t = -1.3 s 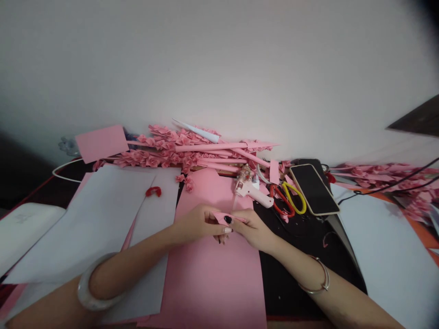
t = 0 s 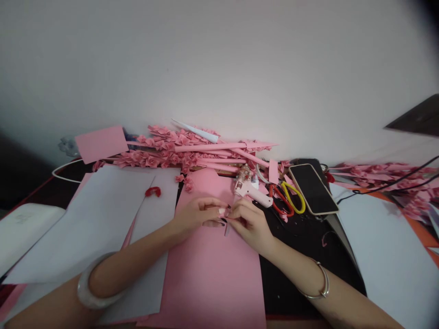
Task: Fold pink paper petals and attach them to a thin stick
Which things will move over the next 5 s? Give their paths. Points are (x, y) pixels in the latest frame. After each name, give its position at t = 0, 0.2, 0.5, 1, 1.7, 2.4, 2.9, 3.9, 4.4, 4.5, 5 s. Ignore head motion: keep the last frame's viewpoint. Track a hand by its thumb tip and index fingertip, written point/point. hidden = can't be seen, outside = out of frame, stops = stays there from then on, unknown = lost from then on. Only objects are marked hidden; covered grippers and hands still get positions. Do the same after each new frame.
left hand: (224, 209)/(227, 207) (225, 214)/(228, 205) (227, 218)/(230, 205) (230, 221)/(231, 208) (227, 215)/(231, 205) (229, 221)/(231, 203) (224, 212)/(223, 192) (226, 215)/(227, 194) (229, 220)/(230, 200) (229, 223)/(231, 201) (222, 215)/(226, 196)
right hand: (228, 217)/(229, 223) (229, 217)/(225, 220) (230, 211)/(236, 220) (228, 213)/(233, 218) (228, 211)/(234, 216) (229, 210)/(235, 217) (233, 202)/(235, 212) (226, 211)/(237, 221) (227, 212)/(239, 226) (227, 214)/(235, 224) (229, 209)/(239, 218)

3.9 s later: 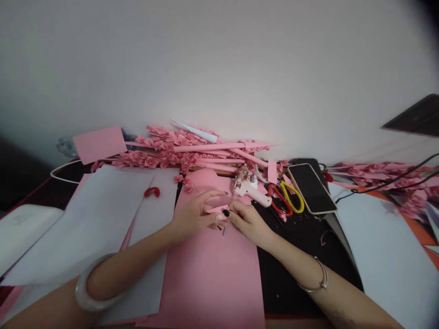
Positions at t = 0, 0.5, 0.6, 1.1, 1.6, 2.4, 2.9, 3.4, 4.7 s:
small folded pink paper: (219, 212) (219, 216) (220, 218) (223, 213) (224, 203) (223, 212) (220, 211) (220, 209) (226, 226)
left hand: (225, 215)/(226, 194) (228, 220)/(229, 200) (229, 223)/(230, 201) (221, 215)/(225, 196) (225, 211)/(228, 213) (225, 212)/(225, 219) (224, 209)/(226, 216) (225, 214)/(229, 213) (229, 233)/(233, 203)
right hand: (226, 211)/(236, 221) (226, 212)/(238, 226) (226, 214)/(234, 224) (228, 209)/(238, 218) (227, 209)/(227, 221) (235, 211)/(222, 206) (236, 220)/(218, 210) (237, 221)/(218, 207) (226, 216)/(236, 231)

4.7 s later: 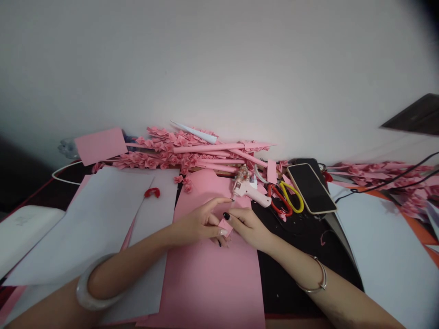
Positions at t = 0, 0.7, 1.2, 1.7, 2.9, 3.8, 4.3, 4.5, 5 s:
small folded pink paper: (226, 226) (223, 219) (222, 209) (222, 214) (225, 209) (224, 212) (222, 210) stops
left hand: (229, 233)/(233, 203) (225, 212)/(226, 209) (222, 208)/(220, 218) (221, 212)/(218, 230) unknown
right hand: (226, 216)/(236, 231) (228, 212)/(232, 222) (227, 213)/(228, 211) (232, 210)/(220, 205) (236, 211)/(225, 202) (232, 210)/(224, 208) (235, 215)/(221, 204) stops

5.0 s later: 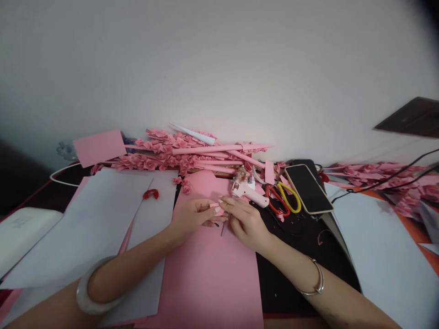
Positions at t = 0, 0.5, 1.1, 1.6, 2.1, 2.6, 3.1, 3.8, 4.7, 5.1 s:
small folded pink paper: (217, 209) (222, 219) (224, 215) (224, 215) (222, 211) (221, 210) (220, 211) (222, 214) stops
left hand: (223, 208)/(224, 210) (227, 224)/(224, 226) (222, 213)/(222, 208) (220, 209)/(225, 209) (221, 212)/(225, 202) (216, 214)/(224, 203) (217, 211)/(220, 213) (222, 207)/(217, 230) (223, 212)/(218, 231) (225, 214)/(219, 234)
right hand: (234, 216)/(219, 204) (226, 215)/(232, 227) (229, 210)/(239, 223) (226, 212)/(235, 224) stops

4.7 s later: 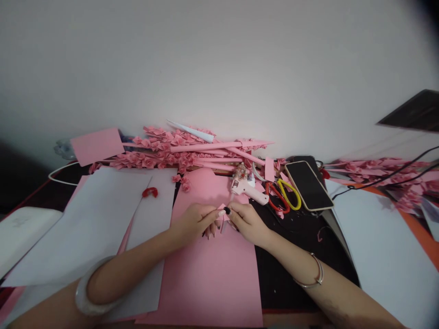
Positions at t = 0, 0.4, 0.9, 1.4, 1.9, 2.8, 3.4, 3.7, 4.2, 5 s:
left hand: (222, 210)/(217, 229) (224, 212)/(218, 231) (226, 216)/(224, 226) (227, 220)/(225, 231) (221, 214)/(217, 230) (222, 229)/(219, 233) (221, 207)/(229, 205) (221, 209)/(230, 209) (219, 208)/(226, 209) (224, 209)/(229, 210)
right hand: (226, 209)/(233, 223) (226, 210)/(233, 224) (226, 210)/(233, 222) (224, 213)/(232, 225) (228, 208)/(240, 220) (223, 219)/(228, 226) (226, 207)/(225, 224) (226, 207)/(234, 217) (230, 208)/(226, 202) (233, 206)/(222, 201)

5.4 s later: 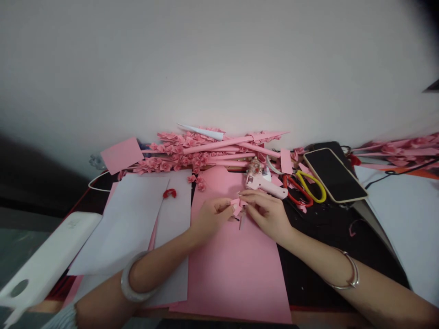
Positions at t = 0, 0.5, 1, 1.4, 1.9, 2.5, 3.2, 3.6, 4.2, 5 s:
small folded pink paper: (237, 206) (234, 205) (233, 205) (239, 210) (241, 217) (237, 205) stops
left hand: (239, 206)/(244, 210) (236, 199)/(241, 202) (239, 202)/(241, 204) (245, 210)/(246, 213) (247, 217)/(247, 225) (235, 202)/(239, 195) (235, 208)/(243, 203) (234, 210)/(243, 205) (234, 209)/(244, 209) (231, 211)/(242, 201)
right hand: (247, 203)/(237, 200) (248, 211)/(234, 196) (247, 213)/(234, 196) (248, 205)/(247, 208) (245, 209)/(253, 222) (245, 209)/(252, 218) (245, 213)/(250, 221) stops

